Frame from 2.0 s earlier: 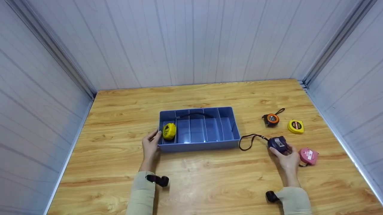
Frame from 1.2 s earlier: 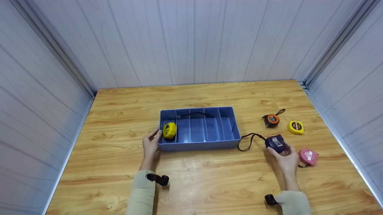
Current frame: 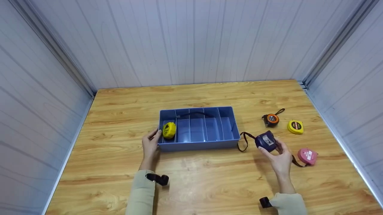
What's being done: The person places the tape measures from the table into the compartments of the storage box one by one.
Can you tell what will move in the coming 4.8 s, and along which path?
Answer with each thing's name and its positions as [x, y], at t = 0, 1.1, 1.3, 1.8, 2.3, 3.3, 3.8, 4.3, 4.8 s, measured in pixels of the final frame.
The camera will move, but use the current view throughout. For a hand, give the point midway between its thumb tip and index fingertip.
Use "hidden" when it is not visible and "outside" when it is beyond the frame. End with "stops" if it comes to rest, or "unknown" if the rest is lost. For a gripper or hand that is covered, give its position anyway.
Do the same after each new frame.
dark blue tape measure: [266, 142] [256, 141] [253, 141] [246, 140] [239, 141] [225, 139] [220, 138] [215, 137] [209, 136]
right hand: [265, 142] [254, 141] [251, 142] [245, 141] [238, 142] [224, 140] [218, 139] [213, 138] [208, 136]

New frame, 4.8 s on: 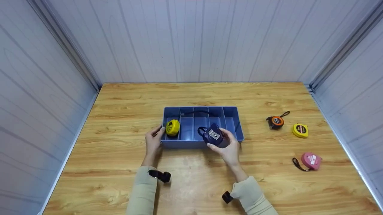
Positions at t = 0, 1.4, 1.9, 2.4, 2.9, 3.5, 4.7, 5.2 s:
dark blue tape measure: [213, 136] [200, 128] [197, 127] [193, 126] [190, 125] stops
right hand: [212, 136] [198, 129] [195, 127] [191, 125] [189, 125] [188, 124] [185, 127] [184, 127]

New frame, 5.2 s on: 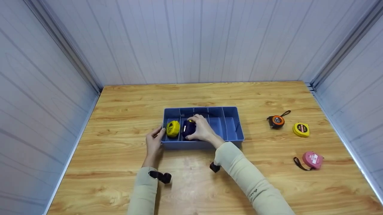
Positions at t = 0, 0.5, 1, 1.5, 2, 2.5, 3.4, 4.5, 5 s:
right hand: [184, 128] [183, 129] [183, 130] [183, 130] [182, 128] [185, 126] [190, 123] [207, 122] [218, 121]

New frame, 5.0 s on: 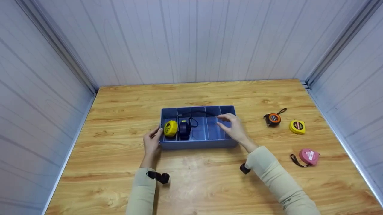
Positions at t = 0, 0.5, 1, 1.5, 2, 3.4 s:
right hand: [215, 119] [224, 114] [236, 108] [248, 105] [259, 104] [270, 116]

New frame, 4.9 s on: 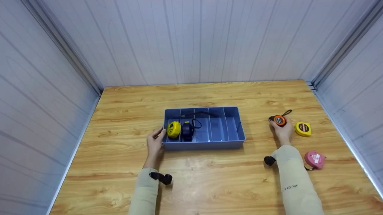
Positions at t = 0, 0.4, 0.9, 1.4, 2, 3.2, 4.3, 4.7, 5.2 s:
orange and black tape measure: [278, 121] [278, 117] [278, 117] [280, 120] [277, 124] [267, 132] [254, 134] [247, 134] [241, 133]
right hand: [275, 118] [275, 114] [274, 115] [276, 117] [273, 120] [263, 128] [250, 131] [243, 131] [237, 130]

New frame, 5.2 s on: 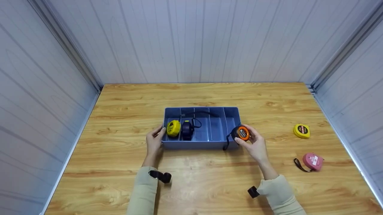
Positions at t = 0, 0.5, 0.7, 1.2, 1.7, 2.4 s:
orange and black tape measure: [241, 133] [234, 132] [232, 131] [225, 129] [218, 127] [210, 126]
right hand: [237, 130] [231, 129] [228, 128] [222, 127] [214, 124] [206, 123]

